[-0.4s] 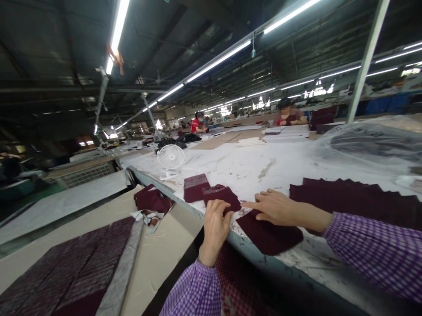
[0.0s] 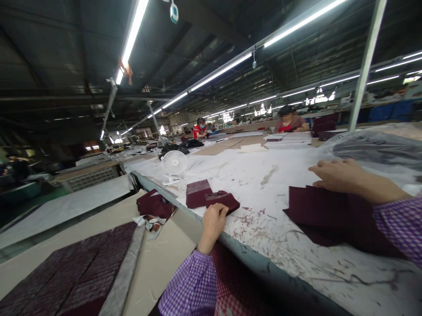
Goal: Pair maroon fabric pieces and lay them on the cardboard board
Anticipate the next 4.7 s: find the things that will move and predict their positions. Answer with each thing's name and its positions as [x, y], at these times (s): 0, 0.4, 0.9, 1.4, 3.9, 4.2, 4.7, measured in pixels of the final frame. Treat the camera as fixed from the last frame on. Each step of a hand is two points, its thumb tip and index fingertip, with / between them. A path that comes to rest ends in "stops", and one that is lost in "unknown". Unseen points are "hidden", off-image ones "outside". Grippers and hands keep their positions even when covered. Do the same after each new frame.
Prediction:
maroon fabric piece: [223, 202] [220, 201] [222, 199] [257, 166] [268, 228] [267, 237] [270, 240]
left hand: [226, 209]/[229, 212] [224, 206]/[227, 210] [223, 209]/[223, 205] [219, 206]/[219, 206] [250, 217]/[256, 209] [254, 223]/[258, 214] [257, 214]/[260, 210]
right hand: [309, 182]/[302, 178] [235, 213]/[226, 204] [230, 201]/[232, 206] [253, 169]/[255, 173] [276, 224]/[271, 226] [273, 243]/[266, 239] [272, 236]/[269, 237]

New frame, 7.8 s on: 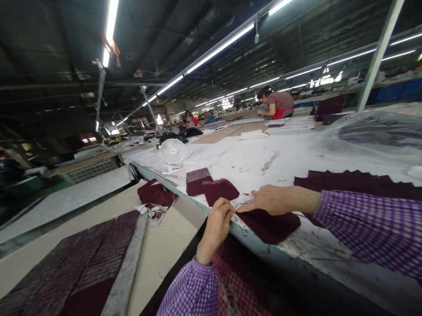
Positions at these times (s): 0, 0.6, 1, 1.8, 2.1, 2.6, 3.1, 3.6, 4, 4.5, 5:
maroon fabric piece: [270, 223] [281, 204] [328, 200] hidden hidden hidden hidden hidden hidden hidden hidden
maroon fabric piece: [220, 190] [220, 188] [234, 197] [258, 220] [259, 216] [263, 217] [267, 219] stops
left hand: [232, 211]/[238, 215] [224, 198]/[225, 201] [234, 207]/[238, 210] [241, 219]/[248, 216] [225, 197]/[228, 197] [247, 198]/[251, 195] [252, 192]/[254, 199] [250, 197]/[255, 195] [250, 197]/[255, 196] stops
right hand: [261, 202]/[240, 210] [278, 191]/[276, 190] [294, 164]/[293, 163] [257, 193]/[256, 195] [259, 192]/[258, 192] [265, 190]/[261, 187] [267, 200]/[260, 199] [265, 191]/[260, 193] [262, 192]/[259, 193] [261, 195]/[260, 197] [261, 193]/[256, 197]

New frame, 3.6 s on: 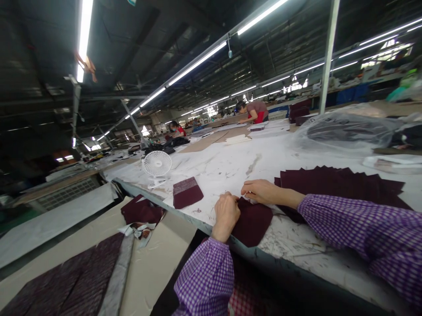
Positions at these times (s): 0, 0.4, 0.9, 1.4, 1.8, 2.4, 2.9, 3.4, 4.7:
maroon fabric piece: [253, 222] [252, 223] [253, 223] [253, 221] [249, 223] [247, 226] [246, 227] [252, 218] [293, 200]
left hand: [235, 202]/[240, 200] [234, 202]/[240, 200] [236, 203]/[241, 205] [237, 203]/[241, 203] [225, 212]/[230, 214] [216, 217]/[222, 219] [208, 216]/[212, 215] [192, 206]/[192, 198] [179, 202]/[183, 204]
right hand: [248, 194]/[244, 197] [246, 196]/[243, 197] [245, 199]/[245, 200] [244, 197]/[240, 201] [246, 200]/[241, 206] [244, 206]/[228, 211] [237, 208]/[219, 218] [245, 201]/[246, 202] [192, 194]/[186, 181]

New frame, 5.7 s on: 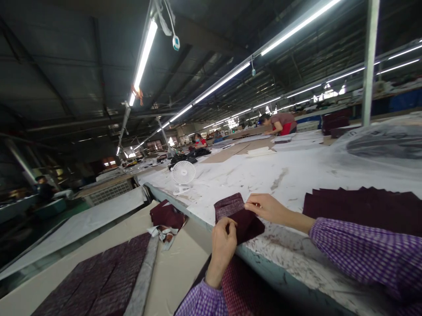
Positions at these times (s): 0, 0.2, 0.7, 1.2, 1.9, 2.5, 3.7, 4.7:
stack of maroon fabric pieces: [231, 211] [231, 211] [231, 211] [236, 221] [232, 214] stops
maroon fabric piece: [243, 224] [247, 225] [239, 221] [202, 213] [255, 233] [286, 247] [290, 249] [279, 250]
left hand: [231, 222]/[238, 226] [249, 227]/[240, 223] [239, 224]/[245, 233] [190, 212]/[192, 213] [263, 255]/[272, 258] [268, 221]/[273, 219] [271, 223]/[276, 224] [249, 232]/[254, 234]
right hand: [246, 205]/[250, 211] [244, 212]/[243, 220] [248, 195]/[246, 203] [246, 225]/[242, 222] [251, 217]/[253, 227] [285, 224]/[274, 211] [282, 214]/[280, 220] [283, 226]/[260, 229]

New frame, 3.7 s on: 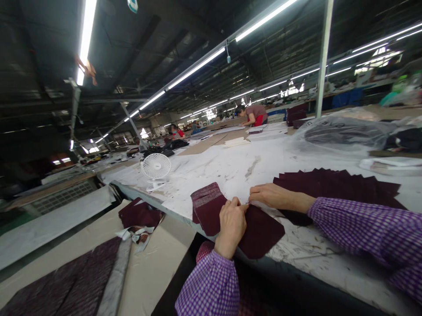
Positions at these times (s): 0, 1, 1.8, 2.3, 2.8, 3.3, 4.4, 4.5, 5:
maroon fabric piece: [260, 232] [250, 234] [250, 237] [290, 201] [307, 199] [301, 201] [291, 194] [291, 194] hidden
maroon fabric piece: hidden hidden hidden hidden hidden hidden [167, 208] [210, 212] [243, 223]
left hand: [244, 209]/[249, 209] [225, 220]/[229, 221] [219, 223]/[218, 220] [219, 231]/[221, 225] [228, 223]/[224, 219] [225, 216]/[222, 215] [160, 219]/[162, 224] [192, 219]/[194, 225] [252, 236]/[256, 240]
right hand: [254, 200]/[252, 205] [255, 210]/[235, 216] [242, 215]/[223, 221] [275, 181]/[279, 184] [301, 182]/[304, 176] [291, 178]/[294, 180] [218, 209]/[220, 209] [220, 197]/[225, 209] [252, 218]/[241, 200]

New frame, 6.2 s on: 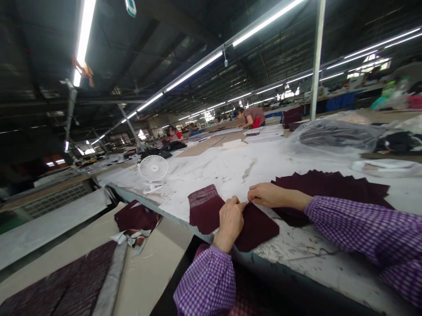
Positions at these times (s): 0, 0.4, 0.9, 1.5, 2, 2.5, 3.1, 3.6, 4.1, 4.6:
maroon fabric piece: [255, 227] [255, 229] [255, 228] [251, 229] [250, 229] [251, 228] [261, 209] [250, 229] [244, 253] [238, 277]
left hand: [241, 207]/[248, 209] [241, 208]/[251, 206] [240, 209]/[250, 206] [225, 215]/[231, 217] [219, 216]/[224, 218] [221, 222]/[220, 217] [224, 217]/[224, 214] [218, 208]/[220, 214] [205, 220]/[210, 226] [214, 232]/[221, 244]
right hand: [254, 200]/[252, 204] [253, 202]/[253, 206] [254, 203]/[247, 206] [254, 209]/[236, 212] [247, 209]/[229, 214] [241, 214]/[229, 208] [254, 193]/[260, 192] [238, 205]/[248, 203] [229, 214]/[236, 212] [219, 225]/[219, 233]

